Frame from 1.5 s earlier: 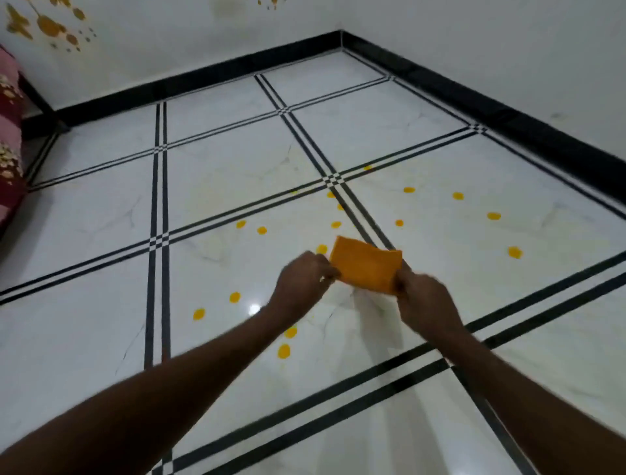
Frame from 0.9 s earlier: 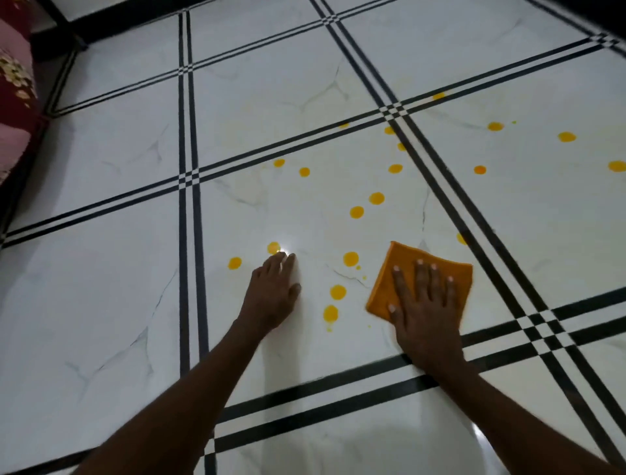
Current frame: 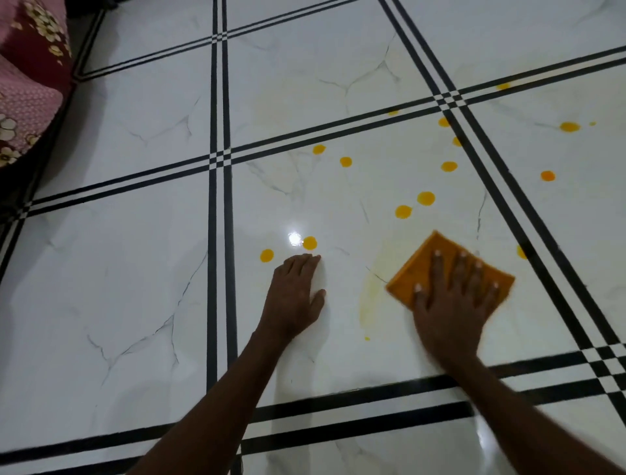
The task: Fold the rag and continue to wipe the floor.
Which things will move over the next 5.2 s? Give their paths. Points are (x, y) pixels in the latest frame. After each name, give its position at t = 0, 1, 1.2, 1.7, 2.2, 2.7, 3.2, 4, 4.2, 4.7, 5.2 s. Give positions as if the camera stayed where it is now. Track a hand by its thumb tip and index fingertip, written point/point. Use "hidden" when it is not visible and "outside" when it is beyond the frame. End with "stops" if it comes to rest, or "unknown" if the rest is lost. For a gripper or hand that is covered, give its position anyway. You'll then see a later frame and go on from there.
orange rag: (450, 282) (333, 304) (351, 230) (327, 234) (315, 259) (305, 292) (306, 280) (488, 214) (429, 246) (426, 247) (447, 236)
left hand: (321, 290)/(313, 260) (244, 274)/(224, 246) (244, 274)/(225, 245) (258, 283)/(223, 241) (254, 282)/(224, 241) (243, 269)/(224, 242) (263, 248)/(246, 224) (340, 226)/(324, 206) (357, 222)/(335, 195) (386, 224)/(370, 193) (378, 224)/(369, 193)
right hand: (420, 286)/(444, 253) (314, 324)/(315, 280) (328, 246)/(338, 214) (307, 254)/(311, 223) (301, 283)/(292, 248) (291, 313)/(284, 275) (289, 307)/(278, 264) (456, 219)/(478, 191) (396, 259)/(413, 219) (397, 258)/(407, 220) (421, 248)/(430, 212)

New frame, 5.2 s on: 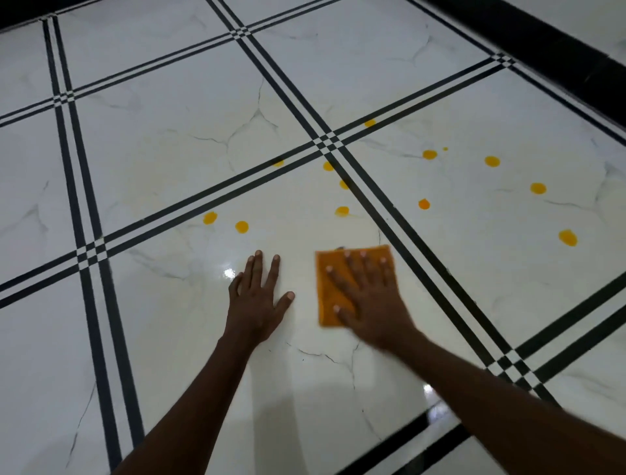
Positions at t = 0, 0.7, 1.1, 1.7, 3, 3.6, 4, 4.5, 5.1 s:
orange rag: (357, 286) (433, 264) (479, 230) (476, 234) (378, 209) (319, 207) (341, 204) (293, 248) (296, 220)
left hand: (289, 292)/(274, 258) (318, 275)/(295, 246) (315, 282)/(295, 243) (359, 289)/(336, 234) (277, 297)/(243, 266) (262, 300)/(221, 267) (257, 302)/(214, 265) (253, 293)/(215, 261) (213, 286)/(190, 269)
right hand: (337, 304)/(336, 265) (401, 271)/(424, 240) (445, 239)/(460, 215) (453, 246)/(456, 211) (354, 222)/(360, 195) (295, 222)/(305, 194) (318, 221)/(324, 189) (316, 213)/(334, 200) (299, 188)/(306, 182)

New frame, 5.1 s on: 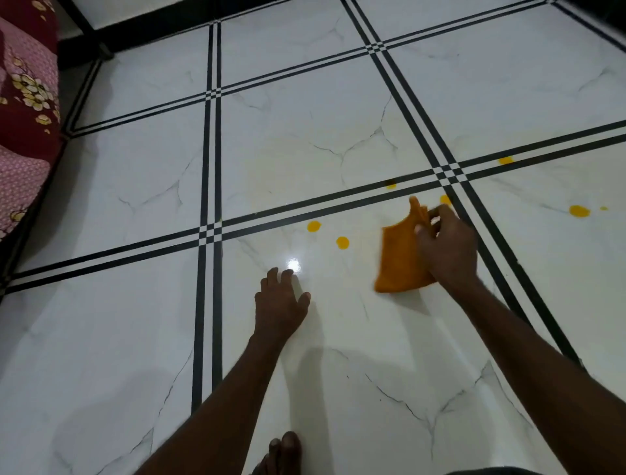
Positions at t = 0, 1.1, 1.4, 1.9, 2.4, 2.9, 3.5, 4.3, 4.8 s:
orange rag: (407, 254) (340, 245) (355, 250) (334, 237) (364, 249) (422, 224) (437, 269) outside outside
left hand: (307, 294)/(289, 271) (285, 280)/(266, 239) (281, 277)/(262, 238) (282, 278)/(263, 240) (298, 250)/(282, 227) (314, 247)/(299, 217) (398, 276)/(378, 239) (479, 315)/(468, 259) (545, 353)/(550, 291)
right hand: (420, 223)/(427, 217) (319, 255)/(327, 224) (330, 260)/(345, 224) (306, 246)/(321, 212) (333, 254)/(350, 220) (389, 220)/(417, 195) (400, 265)/(426, 231) outside outside

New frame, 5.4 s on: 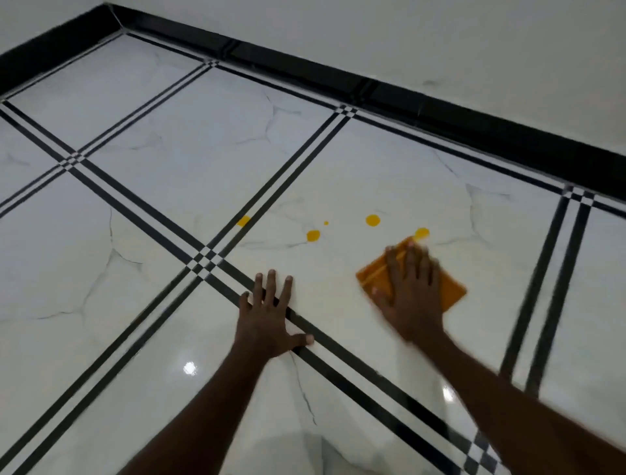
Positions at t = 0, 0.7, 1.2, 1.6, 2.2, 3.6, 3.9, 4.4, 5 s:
orange rag: (411, 285) (379, 230) (357, 227) (378, 238) (315, 242) (254, 257) (187, 268) (208, 258) (228, 298)
left hand: (316, 334)/(288, 274) (296, 300)/(267, 257) (292, 306)/(266, 262) (284, 305)/(252, 265) (263, 305)/(237, 266) (182, 328)/(135, 292) (182, 343)/(135, 294) (176, 353)/(127, 306) (173, 358)/(133, 308)
right hand: (376, 291)/(395, 256) (346, 231)/(370, 208) (321, 228)/(345, 207) (343, 240)/(363, 212) (279, 249)/(300, 217) (224, 277)/(230, 241) (155, 291)/(161, 255) (173, 282)/(184, 245) (192, 326)/(198, 279)

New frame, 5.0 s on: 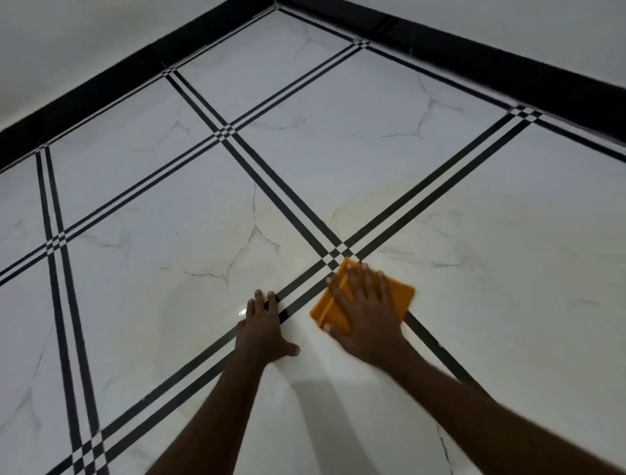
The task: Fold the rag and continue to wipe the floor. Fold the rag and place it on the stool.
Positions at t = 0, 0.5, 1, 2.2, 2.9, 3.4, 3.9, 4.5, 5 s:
orange rag: (362, 304) (456, 256) (431, 237) hidden hidden hidden hidden hidden hidden
left hand: (299, 347)/(269, 288) (354, 312)/(330, 265) (372, 257)/(361, 266) unknown
right hand: (324, 323)/(334, 276) (404, 281)/(433, 257) (433, 218)/(434, 218) unknown

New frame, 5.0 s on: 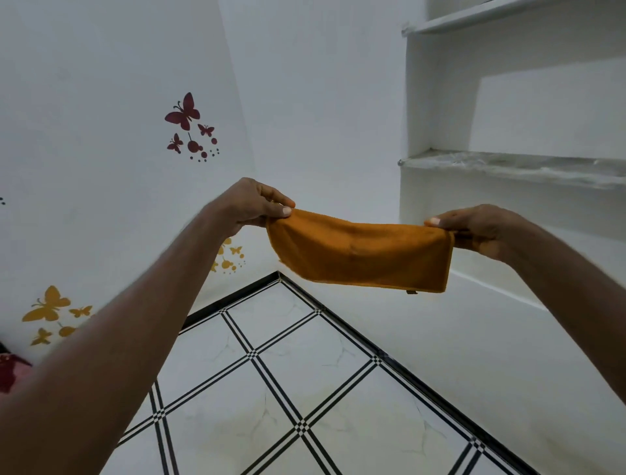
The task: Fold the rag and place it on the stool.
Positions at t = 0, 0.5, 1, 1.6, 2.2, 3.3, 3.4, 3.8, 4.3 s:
orange rag: (359, 254) (369, 212) (373, 218) (386, 257) (435, 312) hidden hidden hidden hidden
left hand: (291, 210)/(291, 206) (286, 176)/(282, 179) (300, 178)/(294, 187) (381, 211)/(376, 211) (401, 221)/(391, 222) unknown
right hand: (429, 227)/(430, 226) (453, 169)/(457, 166) (447, 172)/(448, 180) (410, 197)/(391, 211) (497, 278)/(452, 281) unknown

